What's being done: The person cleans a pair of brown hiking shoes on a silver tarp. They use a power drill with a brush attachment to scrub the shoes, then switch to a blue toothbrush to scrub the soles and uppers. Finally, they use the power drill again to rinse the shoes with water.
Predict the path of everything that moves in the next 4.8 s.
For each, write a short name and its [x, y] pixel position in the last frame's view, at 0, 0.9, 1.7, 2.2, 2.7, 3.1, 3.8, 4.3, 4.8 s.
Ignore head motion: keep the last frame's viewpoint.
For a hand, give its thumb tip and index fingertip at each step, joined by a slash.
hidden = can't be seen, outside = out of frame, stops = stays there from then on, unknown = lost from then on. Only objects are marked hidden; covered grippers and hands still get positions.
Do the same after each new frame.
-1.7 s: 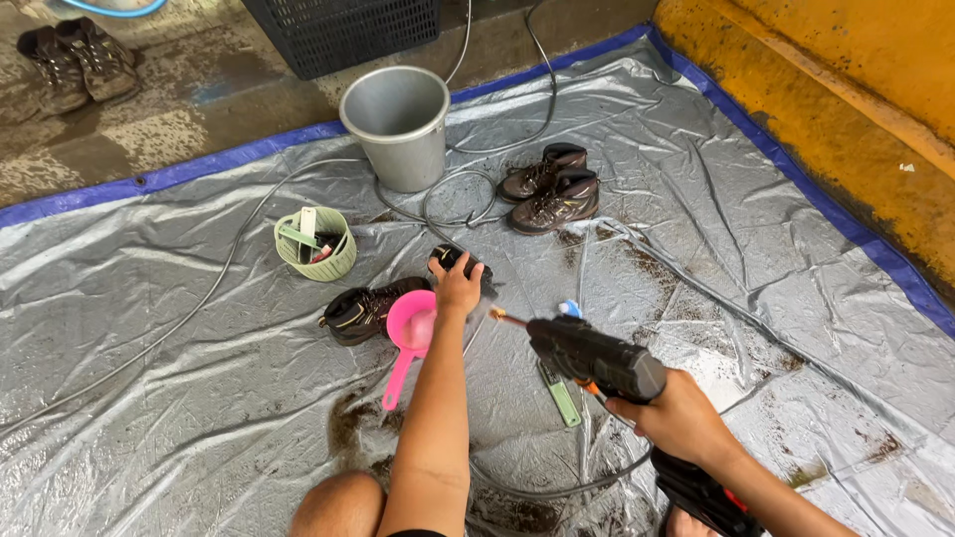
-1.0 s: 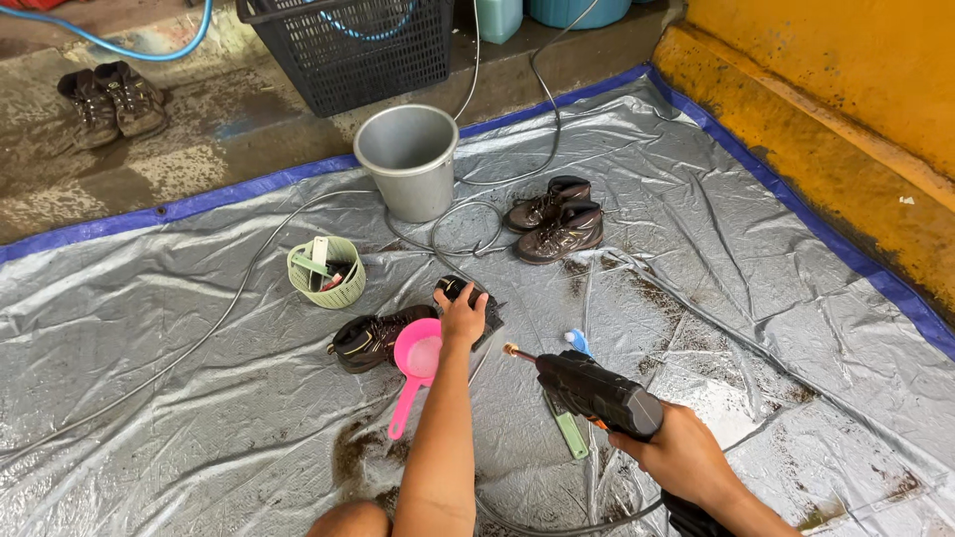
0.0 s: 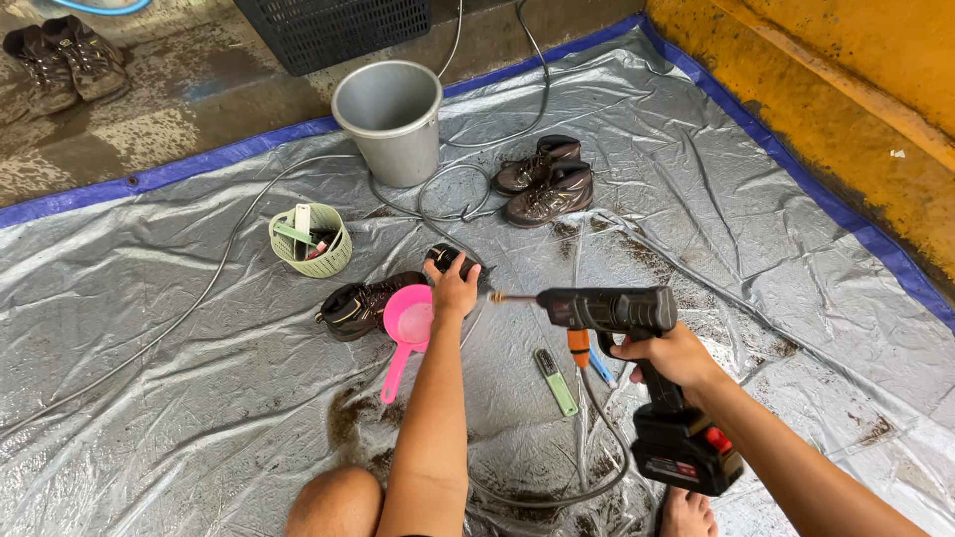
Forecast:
brown hiking shoe: [460, 270] [462, 273] [452, 287] [450, 299] [450, 302] [455, 291] [460, 277] [490, 248] [484, 289]
black cordless pressure washer gun: [624, 316] [578, 398] [598, 391] [640, 399] [630, 390] [607, 418] [621, 377] [622, 327] [605, 357]
left hand: [479, 267]/[463, 257] [477, 267]/[461, 257] [452, 268]/[433, 269] [404, 287]/[403, 289] [400, 295]/[401, 299] [417, 290]/[397, 290] [425, 291]/[404, 287] [430, 271]/[421, 246] [429, 329]/[432, 317]
right hand: [606, 348]/[618, 347] [613, 404]/[596, 399] [656, 428]/[623, 395] [702, 435]/[676, 402] [695, 432]/[662, 391] [661, 449]/[636, 418] [680, 408]/[646, 370] [661, 364]/[642, 330] [609, 385]/[619, 371]

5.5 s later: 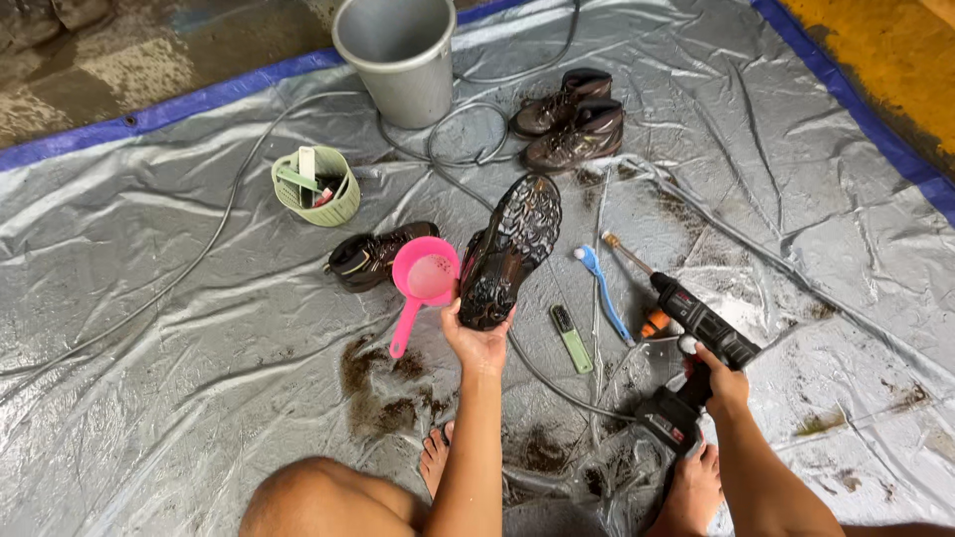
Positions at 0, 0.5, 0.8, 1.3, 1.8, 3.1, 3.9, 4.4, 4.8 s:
brown hiking shoe: [509, 251] [541, 267] [534, 272] [535, 274] [540, 274] [528, 313] [520, 323] stops
blue long-handled scrub brush: [604, 291] [604, 291] hidden hidden hidden [599, 277] [574, 253] [553, 256] [595, 228]
left hand: [457, 295]/[467, 290] [480, 308]/[497, 298] [484, 313]/[519, 307] [483, 308]/[511, 302] [488, 308]/[516, 298] [528, 291]/[509, 264] [517, 295]/[500, 263] [518, 304]/[506, 270] [514, 306]/[498, 276]
right hand: [687, 335]/[700, 354] [585, 234]/[592, 215] [553, 242]/[566, 211] [554, 260]/[564, 220] [563, 266]/[572, 223] [594, 317]/[598, 304] [578, 254]/[583, 249] [535, 273]/[553, 258] [570, 231]/[595, 224]

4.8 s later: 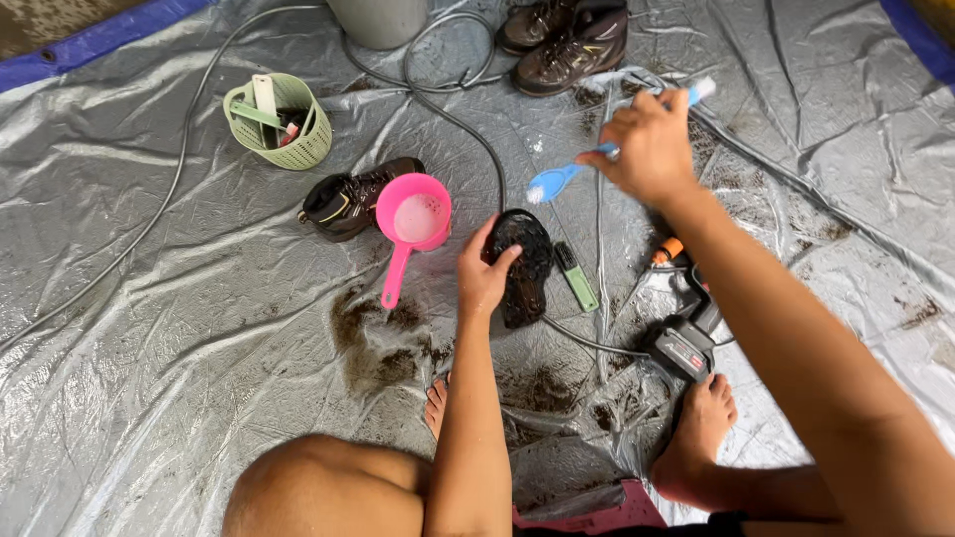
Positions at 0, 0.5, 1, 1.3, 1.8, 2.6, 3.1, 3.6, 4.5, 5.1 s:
brown hiking shoe: [522, 268] [545, 236] [562, 206] [571, 211] [544, 240] [567, 244] [587, 230] [597, 230] [574, 253] [562, 232]
blue long-handled scrub brush: [612, 149] [709, 52] [762, 34] [779, 28] [699, 86] [721, 89] [749, 76] [733, 108] [705, 118] [696, 118]
left hand: [516, 247]/[498, 214] [550, 186]/[536, 120] [575, 162]/[562, 82] [585, 163]/[570, 70] [556, 195]/[533, 126] [583, 199]/[565, 136] [602, 184]/[587, 110] [613, 194]/[597, 109] [586, 209]/[562, 138] [561, 190]/[551, 121]
right hand: [577, 158]/[605, 149] [629, 91]/[716, 51] [670, 77]/[800, 46] [667, 95]/[804, 27] [628, 116]/[720, 79] [651, 111]/[742, 95] [674, 96]/[772, 85] [667, 126]/[758, 99] [631, 133]/[721, 125] [626, 133]/[712, 111]

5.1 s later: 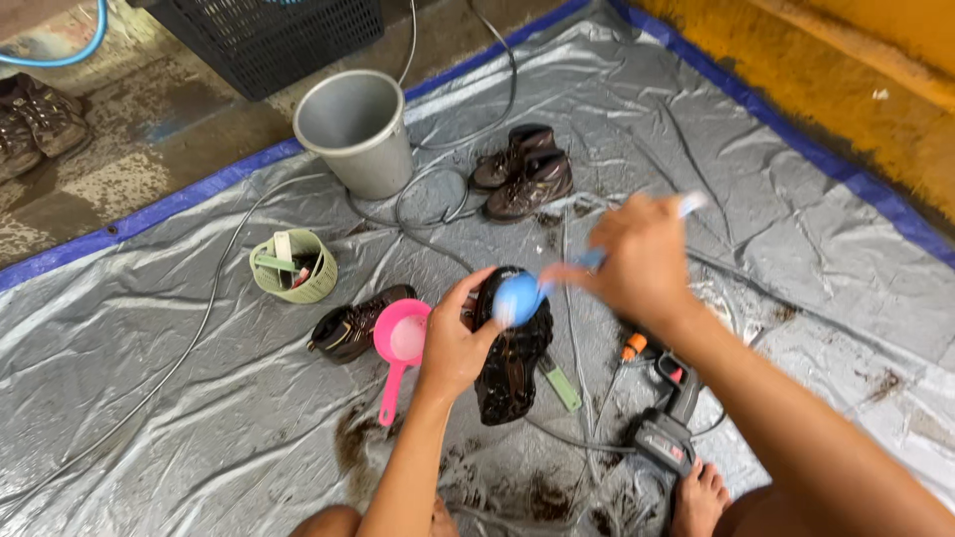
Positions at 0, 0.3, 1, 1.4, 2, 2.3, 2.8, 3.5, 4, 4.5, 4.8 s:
brown hiking shoe: [512, 349] [512, 325] [514, 336] [516, 333] [510, 333] [507, 324] [527, 324] [523, 292] [528, 300] [528, 283] [535, 285]
blue long-handled scrub brush: [591, 260] [632, 228] [579, 271] [581, 251] [580, 256] [556, 210] [553, 233] [555, 216] [603, 203] [611, 194] [609, 204]
left hand: [507, 317]/[492, 267] [511, 313]/[490, 265] [507, 313]/[490, 260] [514, 305]/[489, 256] [498, 299]/[473, 246] [492, 297]/[462, 245] [532, 311]/[468, 261] [565, 342]/[455, 271] [553, 342]/[478, 275] [546, 333]/[478, 271] [551, 335]/[487, 271]
right hand: [544, 274]/[602, 253] [590, 232]/[648, 236] [531, 285]/[591, 271] [528, 261]/[594, 254] [532, 268]/[600, 252] [548, 247]/[561, 251] [519, 267]/[534, 284] [561, 234]/[547, 234] [546, 230]/[614, 205] [553, 232]/[621, 216] [559, 228]/[625, 206]

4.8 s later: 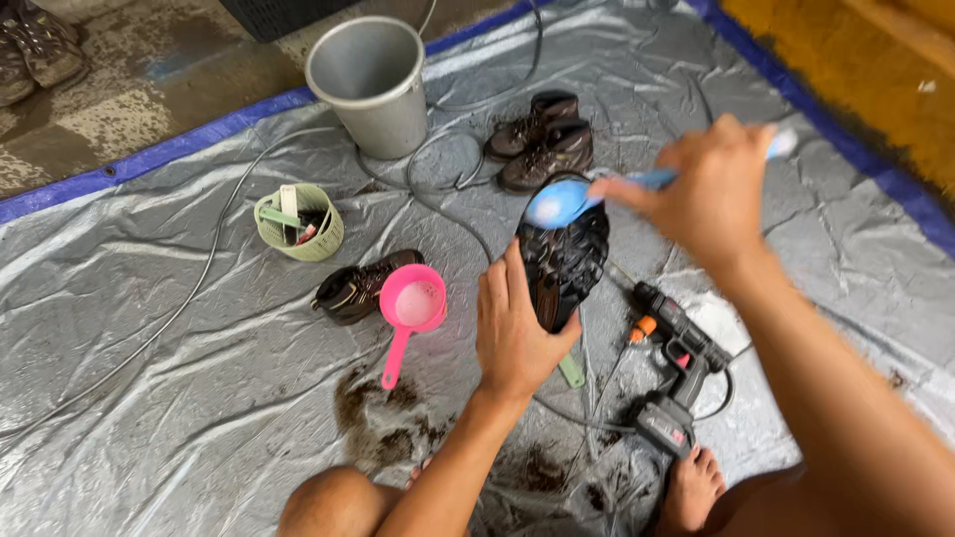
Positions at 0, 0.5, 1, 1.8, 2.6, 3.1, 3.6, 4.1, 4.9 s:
brown hiking shoe: [563, 260] [562, 265] [550, 267] [538, 272] [520, 267] [540, 273] stops
blue long-handled scrub brush: [651, 179] [652, 181] [635, 188] [609, 238] [622, 233] [597, 239] [655, 203] [650, 202] [631, 237]
left hand: [574, 312]/[513, 240] [566, 318]/[514, 244] [555, 316]/[503, 247] [547, 326]/[489, 244] [533, 329]/[468, 241] [554, 333]/[493, 246] [544, 332]/[497, 242] [551, 334]/[499, 244] [551, 338]/[498, 256]
right hand: [594, 200]/[666, 183] [601, 195]/[672, 192] [580, 199]/[651, 191] [613, 247]/[571, 238] [623, 240]/[585, 239] [596, 246]/[556, 244] [646, 212]/[606, 214] [632, 214]/[601, 215] [623, 254]/[585, 255]

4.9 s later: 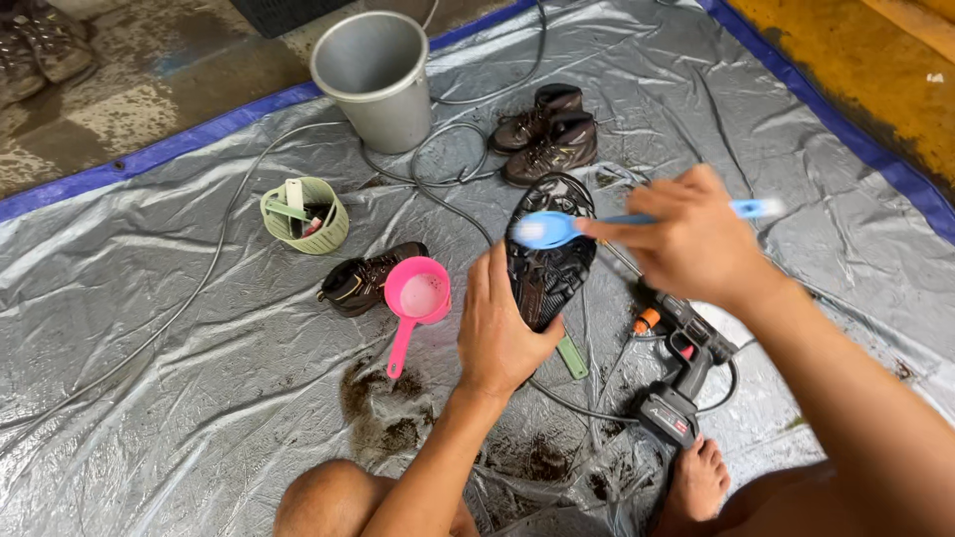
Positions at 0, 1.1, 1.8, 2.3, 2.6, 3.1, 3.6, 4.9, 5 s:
brown hiking shoe: [549, 260] [539, 248] [542, 250] [561, 237] [594, 210] [582, 220] [557, 225] [561, 232] [565, 227]
blue long-handled scrub brush: [634, 221] [620, 202] [636, 204] [628, 193] [691, 154] [677, 162] [636, 185] [652, 196] [625, 225]
left hand: [554, 323]/[501, 240] [564, 313]/[480, 231] [573, 307]/[476, 233] [596, 318]/[497, 221] [594, 337]/[523, 258] [578, 331]/[522, 265] [560, 326]/[510, 248] [549, 330]/[508, 255] [556, 326]/[506, 256]
right hand: [626, 238]/[588, 238] [589, 225]/[592, 188] [602, 242]/[598, 202] [584, 217]/[615, 172] [637, 161]/[663, 133] [620, 167]/[639, 142] [613, 184]/[598, 155] [636, 193]/[596, 189] [610, 246]/[574, 223]

